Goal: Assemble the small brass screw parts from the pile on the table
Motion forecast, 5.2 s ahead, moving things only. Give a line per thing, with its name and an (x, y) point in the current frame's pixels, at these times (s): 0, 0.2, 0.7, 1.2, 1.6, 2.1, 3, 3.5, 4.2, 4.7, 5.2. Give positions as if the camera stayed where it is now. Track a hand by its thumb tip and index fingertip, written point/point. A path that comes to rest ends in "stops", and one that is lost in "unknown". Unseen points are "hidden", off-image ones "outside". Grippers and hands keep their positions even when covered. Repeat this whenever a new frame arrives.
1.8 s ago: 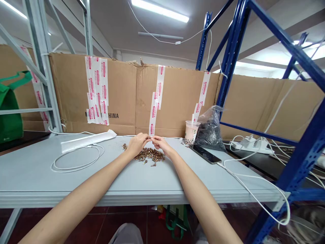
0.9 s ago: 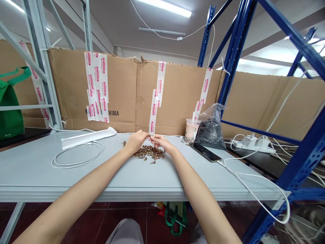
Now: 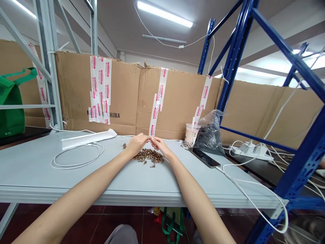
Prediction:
small brass screw: hidden hidden hidden hidden hidden hidden (164, 155) (164, 149) (151, 141) stops
left hand: (150, 141)/(151, 139) (150, 141)/(151, 139) (150, 142)/(151, 140) (149, 142)/(147, 136) (116, 140)/(115, 140) (109, 142)/(109, 140) (109, 139)/(111, 138) (134, 139)/(135, 138) (151, 143)/(150, 140) stops
right hand: (152, 137)/(153, 144) (152, 138)/(153, 144) (153, 137)/(154, 144) (157, 141)/(158, 143) (179, 146)/(178, 143) (158, 148)/(157, 149) (165, 155)/(164, 154) (164, 149)/(166, 149) (152, 142)/(154, 141) stops

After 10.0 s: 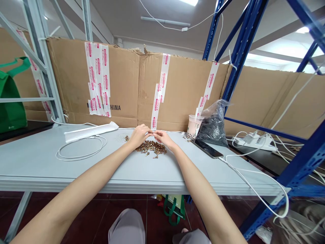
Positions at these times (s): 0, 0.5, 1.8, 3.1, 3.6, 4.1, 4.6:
small brass screw: (155, 157) (155, 157) (155, 157) (154, 158) (154, 149) (156, 140) (154, 137)
left hand: (154, 135)/(153, 134) (153, 134)/(152, 133) (154, 136)/(153, 132) (114, 132)/(115, 132) (133, 127)/(133, 128) (154, 140)/(154, 141) (154, 137)/(154, 138)
right hand: (153, 134)/(152, 136) (154, 133)/(153, 136) (155, 134)/(154, 135) (156, 161)/(156, 158) (156, 150)/(156, 151) (158, 141)/(159, 143) (156, 139)/(156, 142)

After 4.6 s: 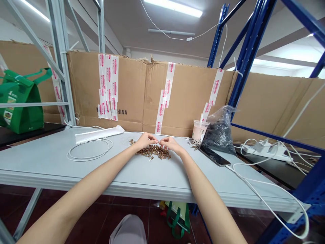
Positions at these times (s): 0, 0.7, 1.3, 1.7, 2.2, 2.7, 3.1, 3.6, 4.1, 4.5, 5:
right hand: (161, 144)/(160, 146) (158, 144)/(158, 142) (159, 140)/(159, 139) (158, 139)/(159, 143) (159, 136)/(160, 143) (160, 134)/(162, 142) (159, 135)/(162, 141) (160, 134)/(162, 141) (160, 138)/(161, 142) (160, 136)/(160, 142) (158, 139)/(161, 145)

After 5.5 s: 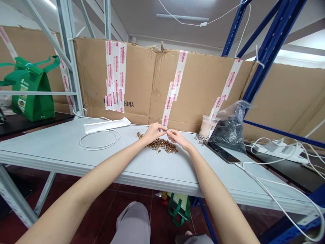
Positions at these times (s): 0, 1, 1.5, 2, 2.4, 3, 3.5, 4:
left hand: (166, 133)/(168, 131) (166, 133)/(168, 132) (167, 133)/(168, 133) (166, 133)/(168, 133) (167, 134)/(168, 133) (167, 134)/(169, 133) (167, 135)/(167, 134) (147, 127)/(147, 126)
right hand: (167, 131)/(168, 136) (168, 130)/(168, 135) (168, 130)/(168, 136) (168, 131)/(168, 136) (169, 130)/(168, 136) (169, 130)/(169, 136) (166, 132)/(166, 136) (182, 139)/(184, 139)

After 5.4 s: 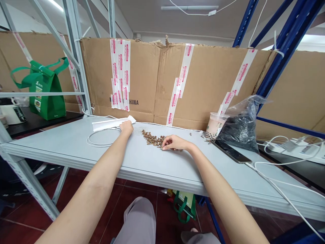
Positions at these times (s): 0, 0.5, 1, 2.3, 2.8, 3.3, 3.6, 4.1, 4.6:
small brass screw: (162, 148) (162, 147) (162, 146) (163, 146) (163, 146) (164, 146) (167, 137) (171, 127) (171, 127)
left hand: (131, 127)/(131, 126) (133, 129)/(133, 126) (133, 129)/(133, 126) (133, 131)/(133, 129) (131, 132)/(132, 130) (131, 132)/(131, 130) (141, 126)/(141, 125) (170, 128)/(170, 127) (170, 126)/(168, 123)
right hand: (164, 149)/(163, 148) (164, 148)/(164, 147) (165, 147)/(164, 147) (165, 147)/(164, 146) (165, 147)/(165, 146) (165, 146)/(165, 146) (167, 137)/(168, 138) (171, 128)/(172, 129) (172, 127)/(173, 128)

